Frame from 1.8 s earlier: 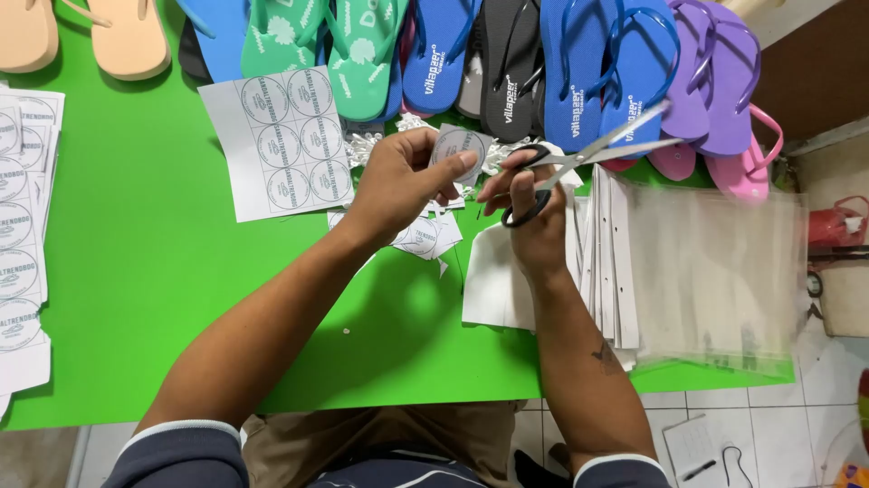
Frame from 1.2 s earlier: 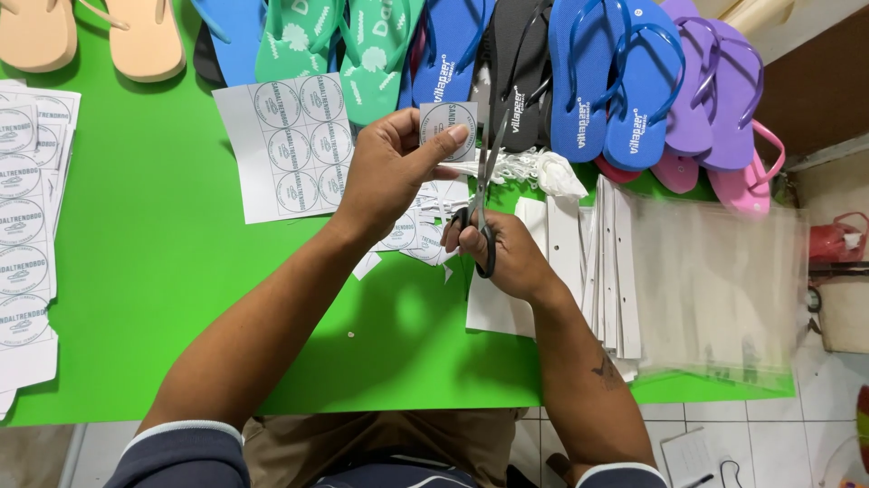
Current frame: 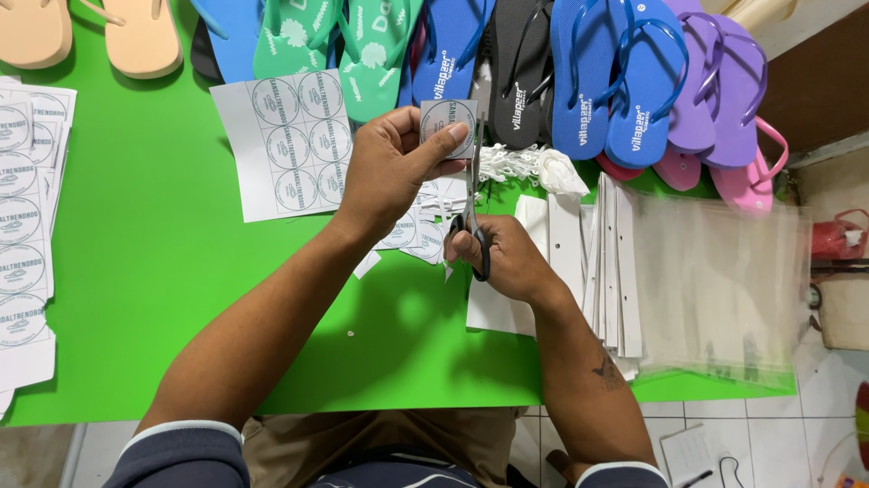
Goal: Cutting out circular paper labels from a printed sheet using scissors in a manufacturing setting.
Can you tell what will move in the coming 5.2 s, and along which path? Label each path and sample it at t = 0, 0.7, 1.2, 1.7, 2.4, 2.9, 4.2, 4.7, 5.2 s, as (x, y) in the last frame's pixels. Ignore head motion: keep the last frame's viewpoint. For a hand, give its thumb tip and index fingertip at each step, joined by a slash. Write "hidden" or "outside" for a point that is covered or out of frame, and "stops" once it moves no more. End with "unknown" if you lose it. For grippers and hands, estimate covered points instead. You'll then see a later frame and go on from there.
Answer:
left hand: (465, 128)/(453, 136) (466, 127)/(455, 134) (465, 122)/(453, 132) (459, 124)/(448, 131) (455, 124)/(445, 130) (453, 112)/(444, 123) stops

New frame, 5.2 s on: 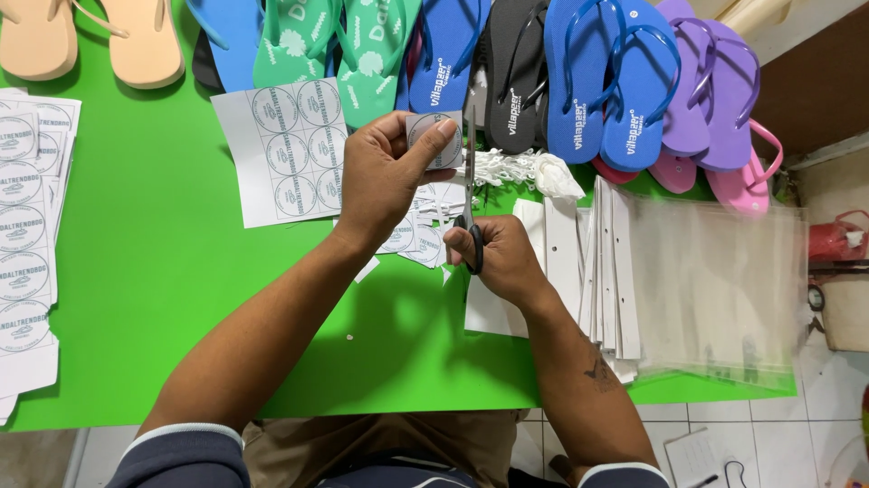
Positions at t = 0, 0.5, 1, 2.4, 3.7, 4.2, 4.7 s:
black-handled scissors: (468, 195) (565, 185) (581, 189) (468, 207) stops
single paper label with round logo: (433, 140) (452, 191) (467, 169) (444, 136) stops
left hand: (452, 123)/(444, 134) (464, 209)/(454, 145) (480, 177)/(473, 173) (467, 134)/(456, 138) stops
right hand: (439, 223)/(448, 260) (476, 193)/(509, 181) (494, 184)/(508, 179) (443, 232)/(441, 259) stops

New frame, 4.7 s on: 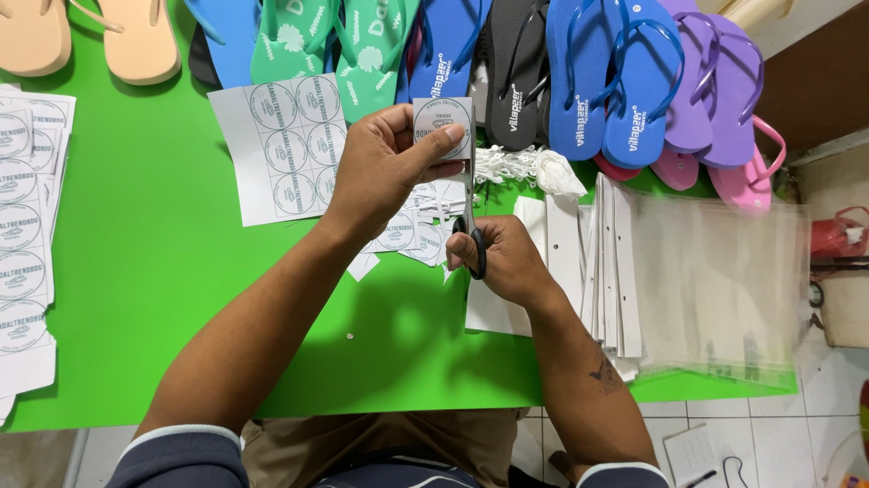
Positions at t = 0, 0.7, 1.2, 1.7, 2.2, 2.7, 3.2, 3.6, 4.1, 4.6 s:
black-handled scissors: (468, 201) (464, 200) (464, 199) (467, 200) (469, 199) (495, 189) (586, 181) (573, 174) (586, 177) (582, 176)
single paper label with round logo: (443, 127) (436, 131) (436, 131) (440, 135) (441, 138) (441, 137) (467, 190) (471, 176) (482, 158) (472, 137)
left hand: (463, 127)/(454, 132) (454, 117)/(449, 129) (454, 117)/(449, 129) (459, 122)/(455, 131) (461, 124)/(456, 133) (462, 126)/(457, 134) (459, 221)/(465, 162) (468, 167)/(458, 116) (471, 163)/(462, 165) (466, 140)/(456, 144)
right hand: (438, 229)/(445, 262) (435, 233)/(447, 263) (435, 231)/(446, 264) (438, 231)/(447, 263) (438, 229)/(448, 263) (465, 211)/(455, 238) (497, 186)/(533, 177) (487, 195)/(523, 182) (505, 183)/(534, 179) (503, 182)/(522, 169)

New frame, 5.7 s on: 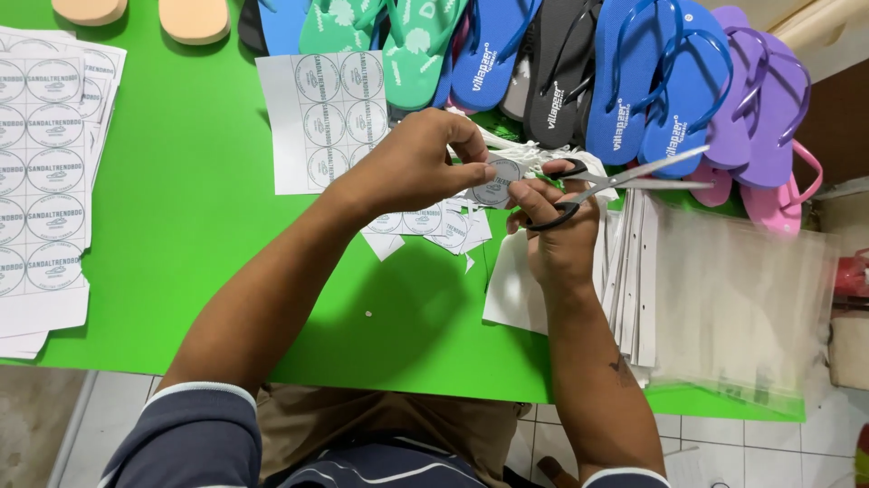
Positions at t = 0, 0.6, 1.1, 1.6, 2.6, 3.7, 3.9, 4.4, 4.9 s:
black-handled scissors: (602, 184) (603, 181) (599, 181) (596, 180) (564, 181) (479, 176) (535, 161) stops
single paper label with round logo: (496, 180) (497, 173) (491, 176) (490, 176) (459, 182) (353, 122) stops
paper sheet with six round labels: (326, 122) (326, 122) (330, 124) (274, 106) (297, 245) stops
left hand: (495, 173)/(478, 180) (313, 79)/(321, 26) (298, 72)/(274, 40) outside/(213, 1) (438, 176)/(430, 174) (466, 190)/(468, 175) (434, 223)/(424, 189) (417, 232)/(402, 190) (412, 234)/(398, 187)
right hand: (517, 187)/(546, 171) (518, 183)/(549, 173) (514, 185)/(545, 174) (512, 183)/(543, 172) (489, 191)/(516, 179) (444, 217)/(462, 215) (495, 188)/(496, 193) stops

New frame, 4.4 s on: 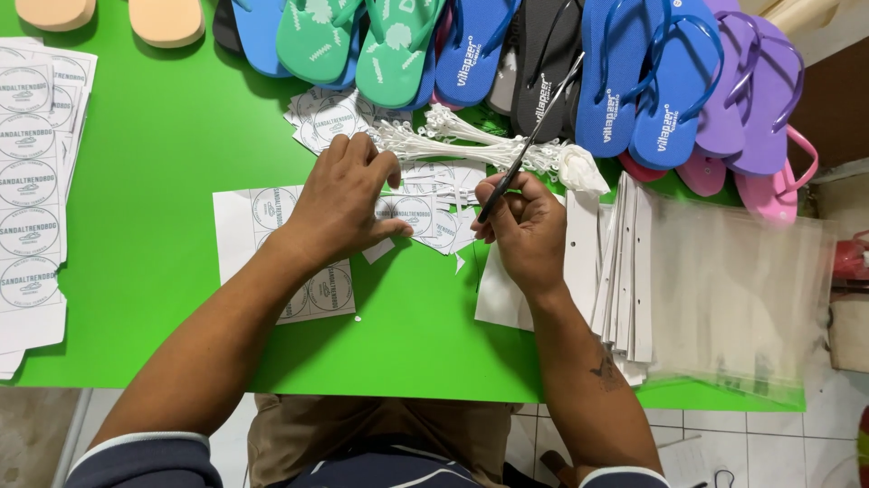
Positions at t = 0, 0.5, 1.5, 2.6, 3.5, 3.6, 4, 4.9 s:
black-handled scissors: (520, 157) (518, 157) (525, 176) (560, 175) (451, 215) (451, 215) (438, 237) (437, 221)
paper strip with two round labels: (398, 216) (396, 209) (411, 159) (438, 171) (377, 120) (380, 123) (368, 115) (404, 148)
left hand: (406, 233)/(389, 191) (401, 236)/(385, 189) (420, 165)/(411, 151) (436, 179)/(430, 182) (378, 124)/(374, 128) (381, 127)/(377, 131) (375, 127)/(374, 132) (415, 151)/(409, 153)
right hand: (481, 188)/(484, 187) (477, 190)/(481, 189) (448, 214)/(470, 189) (485, 189)/(516, 167) (454, 240)/(436, 272) (451, 243)/(435, 271) (436, 270)/(429, 289) (427, 258)/(435, 280)

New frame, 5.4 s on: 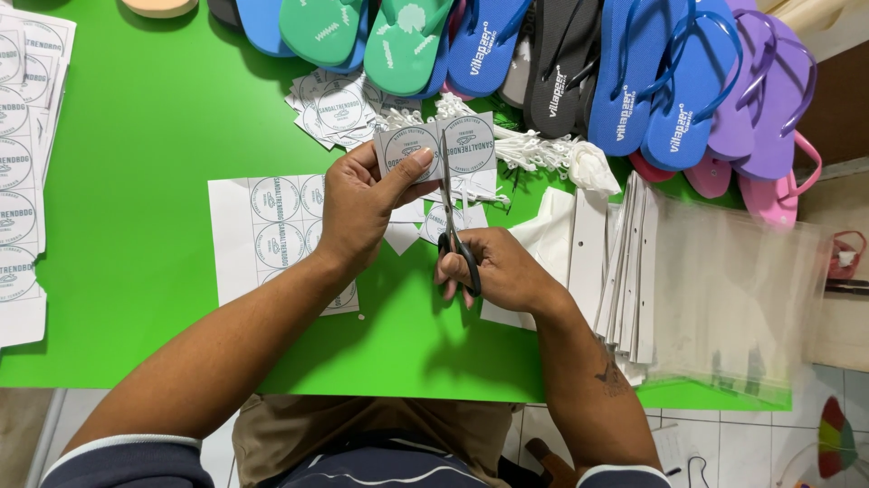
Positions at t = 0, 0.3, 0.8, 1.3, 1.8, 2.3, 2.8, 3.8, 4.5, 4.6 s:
left hand: (436, 149)/(428, 149) (438, 149)/(430, 150) (439, 152)/(431, 151) (437, 150)/(428, 150) (434, 148)/(425, 147) (432, 147)/(423, 145) (421, 143)/(415, 148) stops

